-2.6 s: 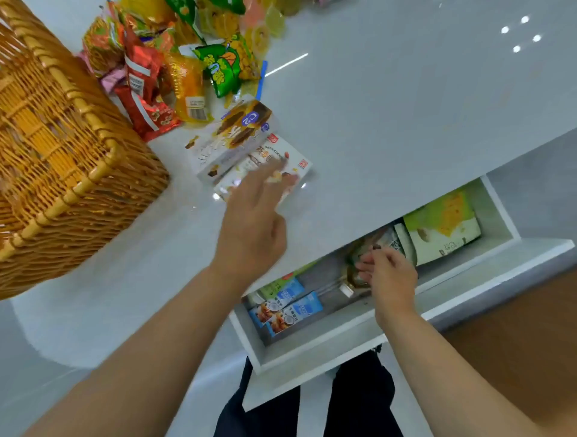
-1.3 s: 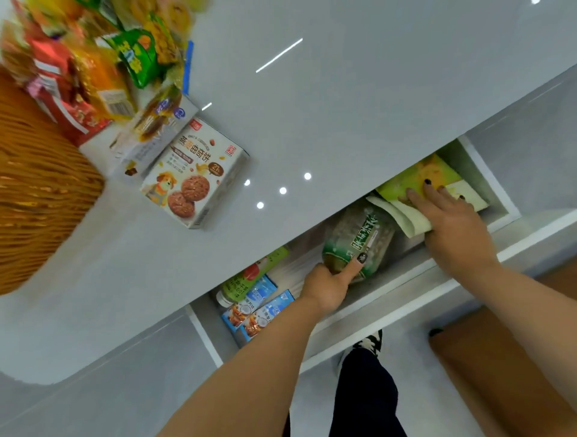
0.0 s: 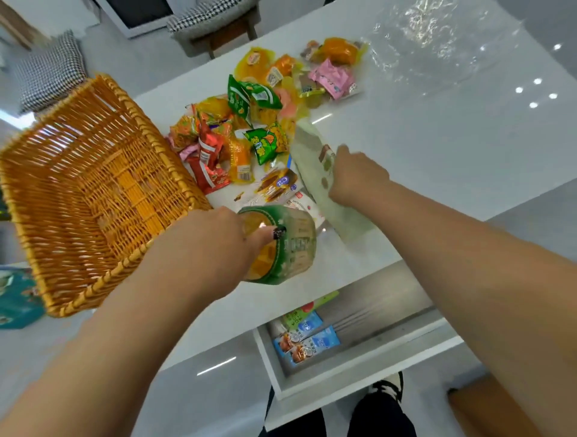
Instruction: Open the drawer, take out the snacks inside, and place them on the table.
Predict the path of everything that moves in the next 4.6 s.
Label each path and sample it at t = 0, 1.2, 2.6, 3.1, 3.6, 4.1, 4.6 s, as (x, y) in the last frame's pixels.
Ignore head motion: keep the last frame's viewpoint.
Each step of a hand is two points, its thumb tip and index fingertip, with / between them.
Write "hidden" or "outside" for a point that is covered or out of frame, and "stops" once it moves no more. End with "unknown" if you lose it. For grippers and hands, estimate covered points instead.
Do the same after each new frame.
large green tea bottle: (275, 243) (224, 246) stops
large light green snack pouch: (323, 176) (313, 168) stops
small lime green drink bottle: (307, 309) (307, 309) (307, 309) (307, 309) (312, 296) (344, 322) (361, 299)
pair of blue snack sachets: (307, 340) (307, 340) (325, 344) (323, 360) (343, 340) (435, 323) (469, 316)
white drawer with grey wood bottom: (361, 329) (361, 329) (361, 329) (361, 329) (361, 329) (361, 329) (476, 293)
left hand: (266, 226)/(243, 234) (222, 287)/(196, 283) (316, 363)/(313, 355) (310, 366)/(316, 358) (302, 322)/(291, 290) (342, 343)/(327, 321) (360, 325)/(348, 304)
right hand: (339, 184)/(341, 159) (350, 278)/(352, 249) (339, 350)/(339, 327) (331, 368)/(339, 359) (366, 342)/(372, 349) (426, 339)/(430, 330) (443, 317)/(450, 316)

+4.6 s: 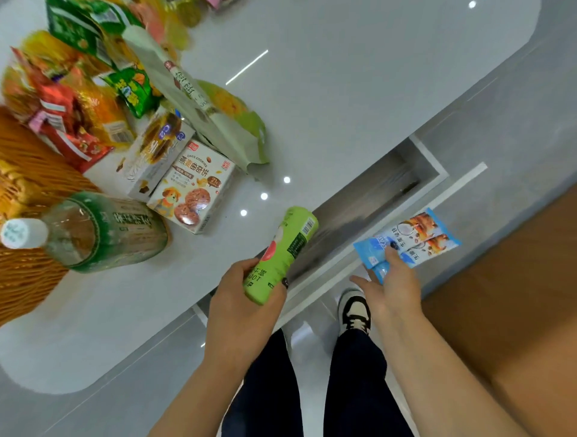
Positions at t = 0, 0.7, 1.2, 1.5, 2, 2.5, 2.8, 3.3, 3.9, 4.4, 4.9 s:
small lime green drink bottle: (280, 255) (258, 235) (144, 203) outside (89, 155) (91, 156) (62, 141) (42, 139) stops
pair of blue snack sachets: (406, 241) (366, 186) (322, 115) (157, 64) (153, 113) (136, 121) (136, 101) (129, 133) stops
left hand: (283, 284)/(267, 264) (256, 268)/(238, 247) (90, 258)/(45, 211) outside (27, 144)/(47, 117) (59, 141)/(47, 109) (24, 112)/(11, 81) outside outside outside outside
right hand: (381, 248)/(389, 245) (345, 184)/(340, 184) (301, 153)/(295, 128) (149, 97)/(126, 74) (137, 125)/(133, 114) (121, 127)/(128, 138) (116, 112)/(118, 120) (131, 144)/(140, 143) outside outside outside

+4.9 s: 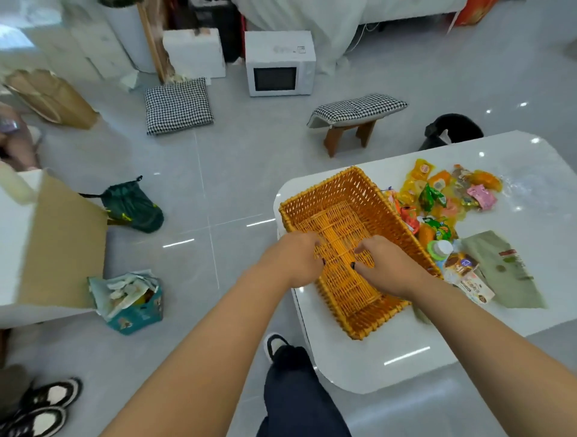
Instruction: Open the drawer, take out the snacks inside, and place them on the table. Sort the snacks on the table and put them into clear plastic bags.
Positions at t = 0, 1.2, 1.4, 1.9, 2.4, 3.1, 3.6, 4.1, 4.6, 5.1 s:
left hand: (321, 256)/(321, 243) (312, 57)/(322, 59) (333, 54)/(343, 58) (417, 60)/(423, 68) (458, 99)/(462, 112) (460, 123)/(459, 139) (438, 149)/(437, 163) (416, 168)/(424, 183) (416, 170)/(428, 182) (418, 163)/(429, 173)
right hand: (351, 260)/(353, 249) (325, 87)/(333, 92) (344, 85)/(352, 91) (415, 95)/(421, 106) (429, 121)/(430, 133) (431, 126)/(428, 140) (411, 154)/(413, 165) (401, 172)/(404, 185) (399, 173)/(401, 186) (402, 166)/(401, 184)

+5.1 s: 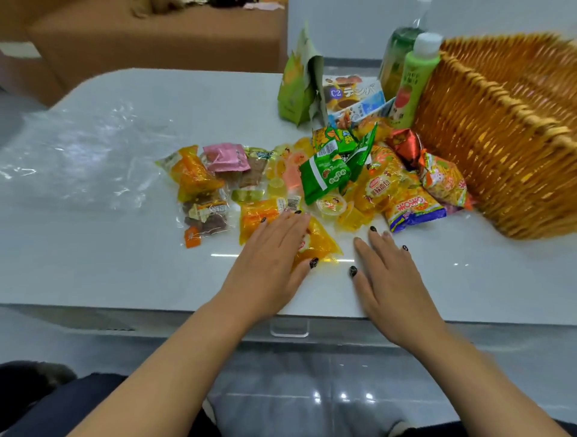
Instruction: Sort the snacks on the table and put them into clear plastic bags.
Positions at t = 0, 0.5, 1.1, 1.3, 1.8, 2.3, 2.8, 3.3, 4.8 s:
clear plastic bag with white lettering: (81, 162) (81, 162) (81, 162) (81, 162) (81, 162) (81, 162) (102, 161) (146, 151) (278, 170)
left hand: (311, 260)/(308, 216) (314, 242)/(314, 214) (309, 257)/(298, 212) (309, 258)/(295, 210) (307, 256)/(292, 215) (139, 210)/(105, 173) (103, 199)/(110, 192) (140, 196)/(136, 173) (205, 175)/(213, 163)
right hand: (357, 268)/(358, 243) (361, 259)/(363, 244) (359, 263)/(362, 251) (359, 262)/(362, 250) (363, 279)/(364, 267) (284, 280)/(275, 244) (265, 291)/(255, 250) (249, 209)/(254, 188) (372, 148)/(361, 160)

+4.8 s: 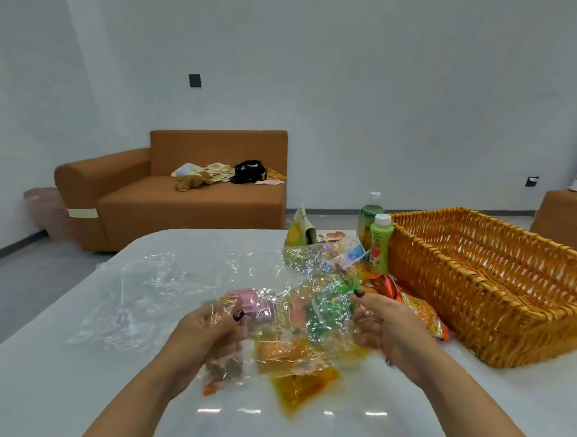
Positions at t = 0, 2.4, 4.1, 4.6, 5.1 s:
clear plastic bag with white lettering: (288, 311) (308, 352) (316, 340) (328, 357) (279, 311)
yellow bread packet: (302, 387) (302, 387) hidden (262, 369) (219, 345)
left hand: (240, 319)/(244, 308) (246, 387)/(236, 325) (268, 381)/(245, 304) (265, 403)/(257, 320) (203, 313)/(213, 320)
right hand: (352, 299)/(348, 305) (248, 317)/(239, 314) unknown

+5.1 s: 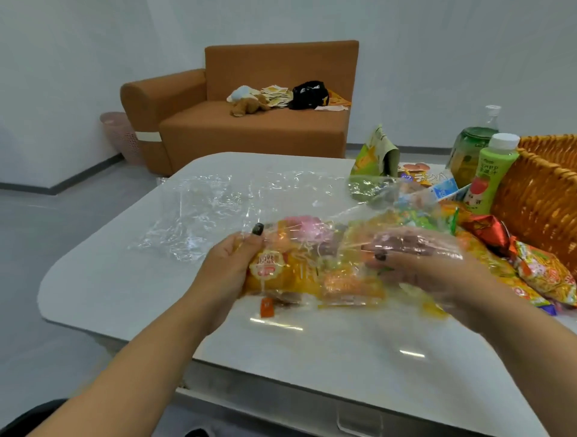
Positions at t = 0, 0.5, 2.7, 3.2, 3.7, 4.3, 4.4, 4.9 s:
clear plastic bag with white lettering: (347, 243) (286, 216) (392, 308) (357, 278) (266, 216) (194, 193) (199, 192) (265, 193)
yellow bread packet: (278, 270) (245, 252) (307, 338) (278, 311) (212, 269) (174, 254) (179, 253) (232, 261)
yellow bread packet: (350, 288) (339, 287) (315, 273) (285, 251) (207, 225) (149, 217) (154, 216) (225, 214)
yellow bread packet: (279, 238) (279, 238) (279, 238) (279, 238) (279, 238) (276, 239) (291, 238) (419, 194)
left hand: (261, 233)/(272, 242) (223, 223)/(234, 230) (321, 266)/(320, 254) (285, 243)/(289, 246) (208, 212)/(211, 221) (145, 201)/(149, 213) (149, 200)/(153, 212) (219, 201)/(222, 209)
right hand: (376, 266)/(369, 247) (345, 300)/(344, 261) unknown

